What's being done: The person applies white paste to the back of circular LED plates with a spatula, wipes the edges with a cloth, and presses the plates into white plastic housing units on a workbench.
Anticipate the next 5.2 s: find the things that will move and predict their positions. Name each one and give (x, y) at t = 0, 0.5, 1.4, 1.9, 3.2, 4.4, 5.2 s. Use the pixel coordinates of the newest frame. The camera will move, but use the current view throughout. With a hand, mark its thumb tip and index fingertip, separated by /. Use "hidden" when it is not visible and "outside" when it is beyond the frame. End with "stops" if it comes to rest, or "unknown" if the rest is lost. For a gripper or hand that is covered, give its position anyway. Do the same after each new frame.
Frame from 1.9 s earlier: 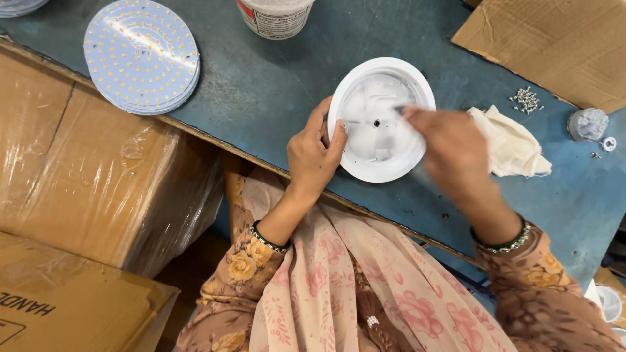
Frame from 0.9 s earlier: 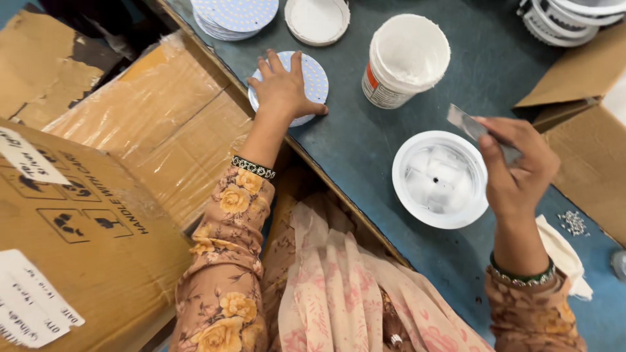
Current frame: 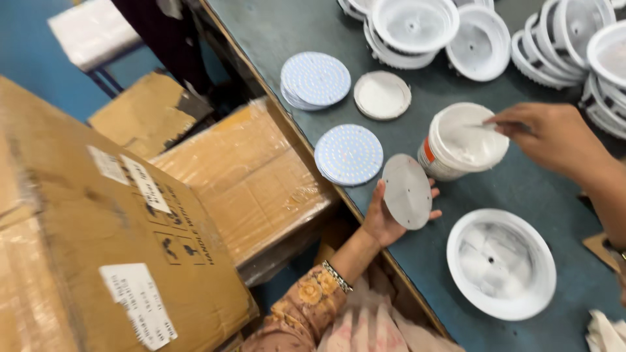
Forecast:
metal spatula: (497, 127) (473, 117) (460, 132) (455, 123) (457, 138) (544, 117) (442, 258)
round LED plate: (407, 192) (410, 196) (417, 193) (420, 195) (416, 190) (417, 200) (416, 232)
left hand: (378, 179)/(418, 167) (378, 184)/(422, 175) (391, 178)/(432, 171) (394, 177)/(437, 175) (386, 173)/(430, 169) (374, 180)/(427, 170) (358, 206)/(420, 187)
right hand: (502, 129)/(493, 115) (487, 123)/(483, 117) (465, 136)/(471, 132) (469, 125)/(452, 121) (464, 144)/(454, 143) (569, 125)/(574, 112) (466, 273)/(455, 265)

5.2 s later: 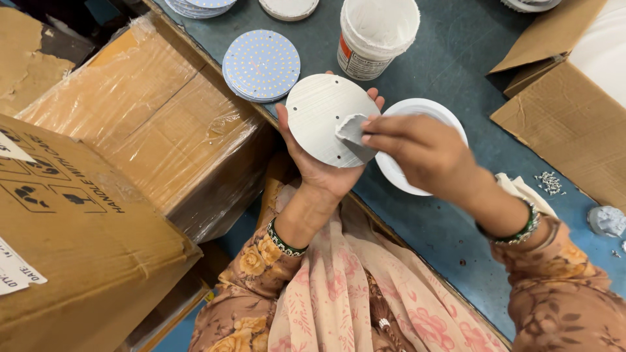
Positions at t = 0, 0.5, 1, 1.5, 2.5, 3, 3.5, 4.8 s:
metal spatula: (356, 135) (399, 152) (405, 147) (405, 158) (407, 140) (426, 150) (422, 110) (388, 116)
round LED plate: (333, 119) (326, 116) (358, 135) (351, 131) (348, 142) (353, 139) (369, 145) (351, 140)
left hand: (272, 106)/(332, 73) (275, 105)/(324, 71) (335, 156)/(348, 78) (334, 160)/(335, 78) (337, 192)/(326, 102) (340, 163)/(333, 89) (358, 201)/(361, 85) (328, 172)/(342, 84)
right hand: (380, 145)/(367, 137) (421, 160)/(408, 154) (404, 153)/(401, 137) (420, 166)/(407, 151) (418, 147)/(412, 137) (428, 149)/(419, 140) (421, 106)/(420, 100) (407, 125)/(403, 115)

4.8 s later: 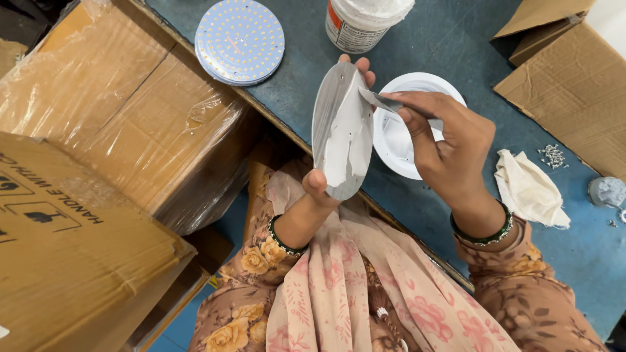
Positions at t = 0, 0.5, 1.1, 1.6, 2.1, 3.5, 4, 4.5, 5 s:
metal spatula: (383, 102) (356, 167) (366, 152) (402, 134) (394, 98) (351, 151) (363, 183) (530, 148) (561, 177)
round LED plate: (343, 131) (332, 113) (334, 116) (337, 122) (356, 132) (345, 126) (337, 119) (438, 121) (421, 124)
left hand: (320, 171)/(330, 64) (323, 154)/(314, 60) (320, 153)/(314, 63) (335, 174)/(320, 66) (370, 205)/(338, 79) (339, 188)/(334, 70) (323, 160)/(326, 65) (427, 169)/(434, 77) (442, 161)/(444, 103)
right hand: (404, 110)/(401, 100) (386, 177)/(379, 169) (399, 161)/(389, 153) (407, 133)/(403, 124) (398, 92)/(395, 83) (378, 163)/(376, 156) (386, 190)/(384, 186) (539, 155)/(536, 149) (584, 192)/(565, 186)

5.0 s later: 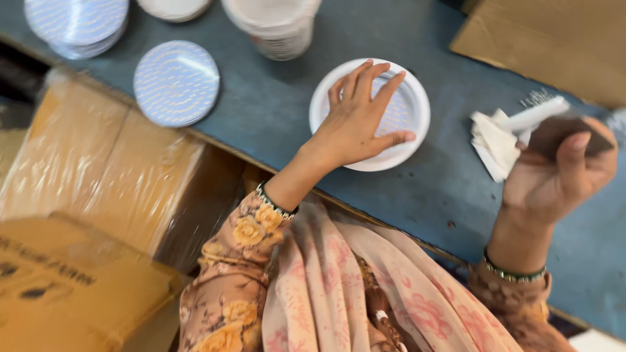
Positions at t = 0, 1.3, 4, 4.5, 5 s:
metal spatula: (553, 127) (597, 102) (407, 119) (474, 109) (509, 85)
round LED plate: (377, 110) (362, 119) hidden hidden hidden
white round housing: hidden hidden outside (280, 14) (352, 119)
white cloth rag: (496, 143) (458, 205) (428, 180) stops
left hand: (413, 141)/(400, 79) (438, 190)/(437, 164) outside (220, 93)/(236, 86) (316, 141)/(304, 111)
right hand: (582, 140)/(562, 136) (602, 128)/(599, 127) (427, 113)/(419, 108) (490, 105)/(486, 96) (528, 82)/(517, 79)

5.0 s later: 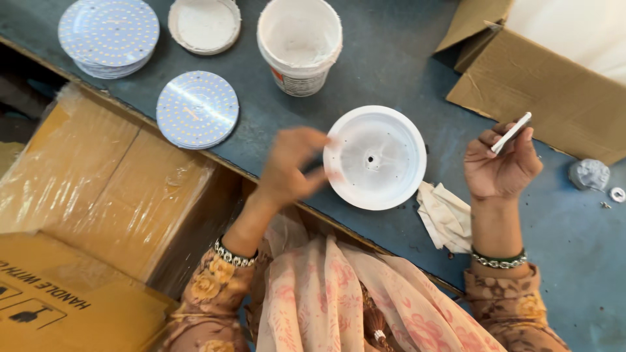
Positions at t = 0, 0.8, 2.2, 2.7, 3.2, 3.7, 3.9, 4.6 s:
metal spatula: (512, 133) (345, 69) (369, 63) (429, 17) (409, 63) (442, 94) (383, 131) (375, 136)
white paste tub: (299, 45) (344, 65) (336, 60) (335, 51) (337, 47) (320, 72) stops
left hand: (335, 174)/(325, 145) (349, 101)/(308, 39) (355, 103)/(313, 42) (365, 96)/(321, 34) (357, 103)/(309, 41) (335, 88)/(294, 59) (350, 127)/(341, 124) (354, 134)/(350, 127)
right hand: (528, 131)/(519, 128) (358, 71)/(344, 62) (387, 60)/(382, 52) (450, 15)/(445, 10) (429, 50)/(416, 52) (454, 96)/(452, 84) (394, 140)/(388, 133) (383, 148)/(373, 143)

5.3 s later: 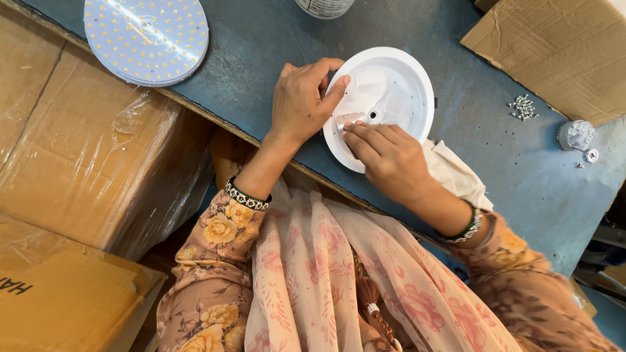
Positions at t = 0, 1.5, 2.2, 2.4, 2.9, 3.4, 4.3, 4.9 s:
metal spatula: (350, 122) (390, 134) (380, 97) (396, 110) (390, 90) (369, 97) (359, 83) (354, 112)
right hand: (360, 145)/(348, 131) (404, 148)/(387, 141) (398, 108)/(381, 107) (413, 118)/(395, 118) (395, 92)/(392, 79) (375, 99)/(372, 88) (372, 90)/(362, 80) (371, 119)/(360, 113)

